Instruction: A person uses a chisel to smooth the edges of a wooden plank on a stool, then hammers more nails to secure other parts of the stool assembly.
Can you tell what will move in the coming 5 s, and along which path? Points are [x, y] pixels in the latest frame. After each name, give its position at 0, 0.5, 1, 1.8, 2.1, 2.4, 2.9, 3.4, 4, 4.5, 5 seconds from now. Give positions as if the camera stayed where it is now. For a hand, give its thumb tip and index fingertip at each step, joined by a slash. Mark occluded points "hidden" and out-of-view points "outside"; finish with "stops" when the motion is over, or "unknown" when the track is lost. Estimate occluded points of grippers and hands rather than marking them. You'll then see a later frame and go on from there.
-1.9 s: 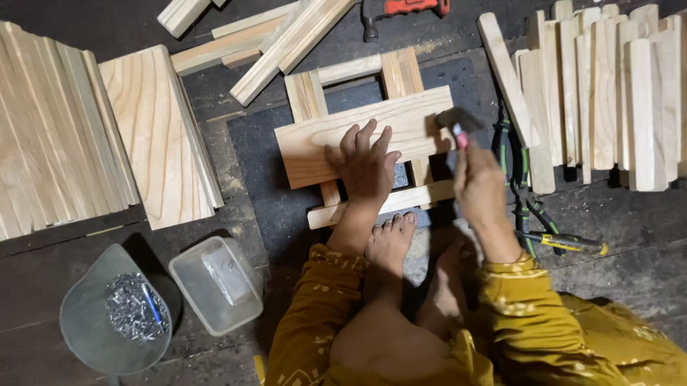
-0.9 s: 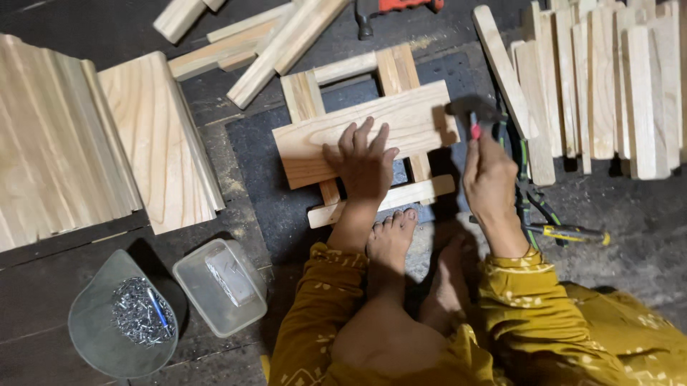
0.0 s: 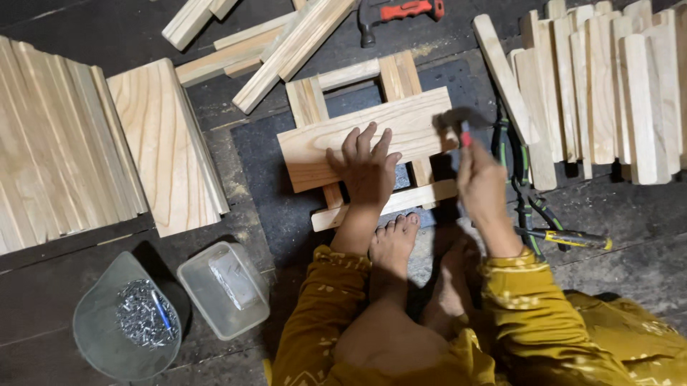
claw hammer with dark head and red-black grip: [465, 136] [470, 132] [479, 131] [452, 148] [518, 134] [475, 131] [484, 127] [474, 147] [492, 178] [502, 182] [523, 169]
left hand: [398, 157]/[388, 132] [397, 157]/[386, 133] [397, 156]/[387, 131] [397, 157]/[387, 132] [398, 158]/[387, 133] [397, 156]/[387, 133] [398, 156]/[387, 134] [241, 252]/[241, 240] [247, 285]/[248, 283] [229, 297]/[220, 278] [392, 146]/[393, 151]
right hand: [457, 151]/[455, 147] [460, 145]/[458, 135] [477, 143]/[466, 146] [448, 160]/[448, 155] [507, 151]/[491, 150] [468, 144]/[462, 138] [481, 143]/[476, 131] [479, 157]/[474, 172] [496, 187]/[484, 211] [507, 188]/[498, 209] [525, 176]/[512, 194]

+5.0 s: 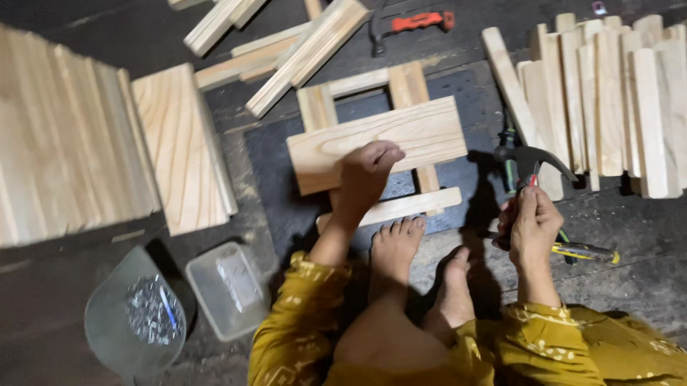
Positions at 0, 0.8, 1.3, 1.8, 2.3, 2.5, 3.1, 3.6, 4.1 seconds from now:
claw hammer with dark head and red-black grip: [528, 180] [532, 175] [508, 153] [487, 150] [501, 151] [509, 155] [500, 153] [489, 153] [455, 131]
small metal nail: hidden hidden hidden [460, 169] [424, 113] [433, 118] hidden hidden hidden
left hand: [398, 154]/[399, 158] [413, 120]/[420, 124] [456, 155]/[462, 153] [459, 167]/[460, 163] [427, 118]/[426, 106] [431, 114]/[433, 117] [430, 114]/[429, 116] stops
right hand: [530, 187]/[516, 204] [530, 187]/[518, 182] [479, 166]/[497, 158] [462, 167]/[478, 150] [477, 168]/[488, 159] [483, 174]/[495, 163] [478, 167]/[485, 162] [484, 162]/[489, 150] [451, 146]/[455, 137]

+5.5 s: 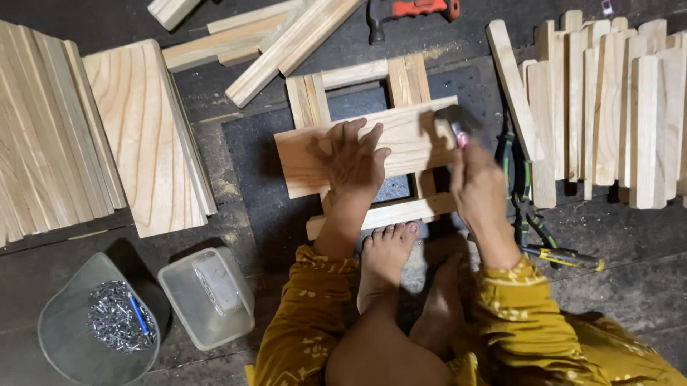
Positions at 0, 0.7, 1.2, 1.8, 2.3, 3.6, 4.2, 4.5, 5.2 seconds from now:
claw hammer with dark head and red-black grip: [460, 137] [501, 124] [518, 129] [526, 137] [519, 144] [531, 137] [477, 143] [521, 133] [469, 145]
left hand: [386, 150]/[378, 126] [387, 151]/[378, 126] [385, 152]/[379, 127] [383, 152]/[378, 129] [383, 152]/[378, 127] [383, 149]/[378, 127] [381, 152]/[377, 129] [383, 152]/[378, 128] [215, 282]/[213, 273]
right hand: [450, 153]/[453, 152] [494, 141]/[484, 148] [510, 144]/[491, 158] [489, 150]/[478, 158] [481, 151]/[469, 154] [531, 146]/[493, 162] [472, 158]/[466, 158] [516, 146]/[493, 158] [470, 150]/[472, 170]

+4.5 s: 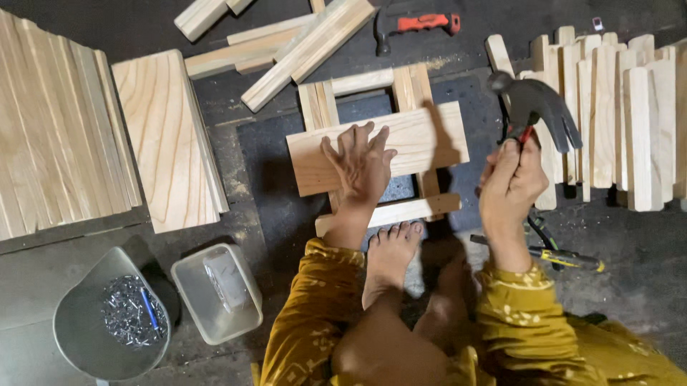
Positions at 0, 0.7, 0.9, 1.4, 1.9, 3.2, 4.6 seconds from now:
claw hammer with dark head and red-black grip: [520, 131] [471, 146] [472, 171] [505, 189] [505, 182] hidden [442, 173]
left hand: [389, 153]/[384, 130] [225, 278]/[224, 268] [238, 261]/[237, 252] [224, 259]/[212, 257] [290, 192]/[270, 184] [328, 148]/[330, 146] [311, 159]/[316, 161]
right hand: [514, 142]/[494, 154] [472, 151]/[474, 170] [471, 178]/[467, 197] [505, 195]/[500, 218] [503, 188]/[495, 209] [479, 139]/[475, 156] [441, 182]/[434, 194]

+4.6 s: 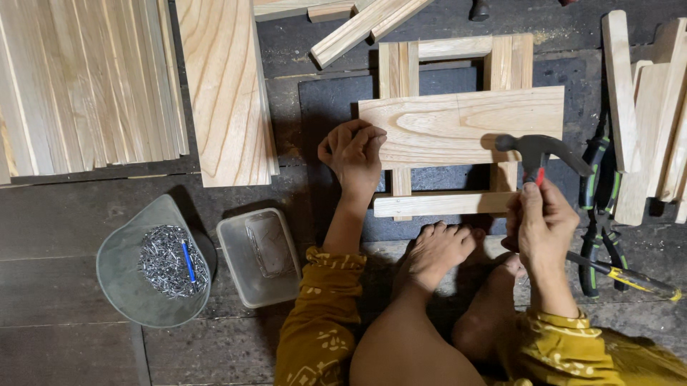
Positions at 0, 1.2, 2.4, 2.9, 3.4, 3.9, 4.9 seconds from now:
claw hammer with dark head and red-black grip: [535, 174] [435, 150] [436, 162] [443, 157] [458, 154] [450, 156] [429, 156]
left hand: [378, 134]/[383, 138] [386, 137]/[384, 139] [362, 139]/[368, 124] [373, 143]/[359, 128] stops
right hand: [531, 184]/[519, 196] [433, 163]/[428, 150] [431, 179]/[428, 167] [443, 175]/[429, 175] [458, 166]/[439, 178] [446, 173]/[445, 182] [454, 164]/[445, 164]

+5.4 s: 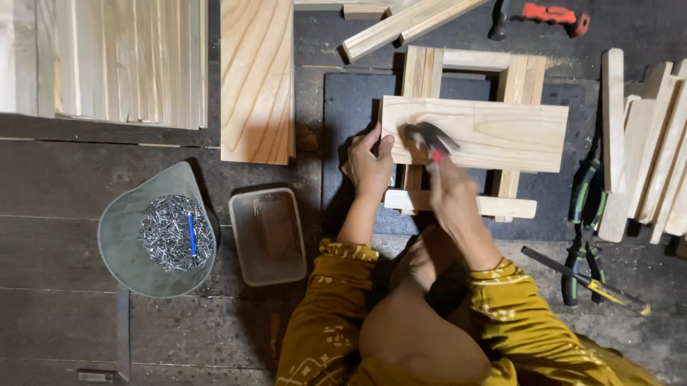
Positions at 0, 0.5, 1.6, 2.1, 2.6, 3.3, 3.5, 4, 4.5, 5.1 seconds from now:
claw hammer with dark head and red-black grip: [435, 152] [433, 156] [450, 139] [463, 135] [473, 136] [432, 153] [441, 157] [445, 160] [456, 156] [463, 172]
left hand: [389, 140]/[380, 124] [388, 139]/[379, 124] [388, 141]/[380, 123] [388, 141]/[380, 123] [387, 142]/[378, 125] [365, 157]/[355, 139] [280, 199]/[280, 193] [287, 213]/[285, 217] [256, 231]/[259, 219] [415, 173]/[400, 151]
right hand: [429, 166]/[427, 163] [427, 168]/[425, 164] [446, 153]/[445, 135] [458, 151]/[452, 138] [472, 155]/[452, 166] [431, 164]/[435, 158] [445, 168]/[439, 156] [450, 172]/[443, 164] [459, 162]/[453, 185] [429, 189]/[452, 163]

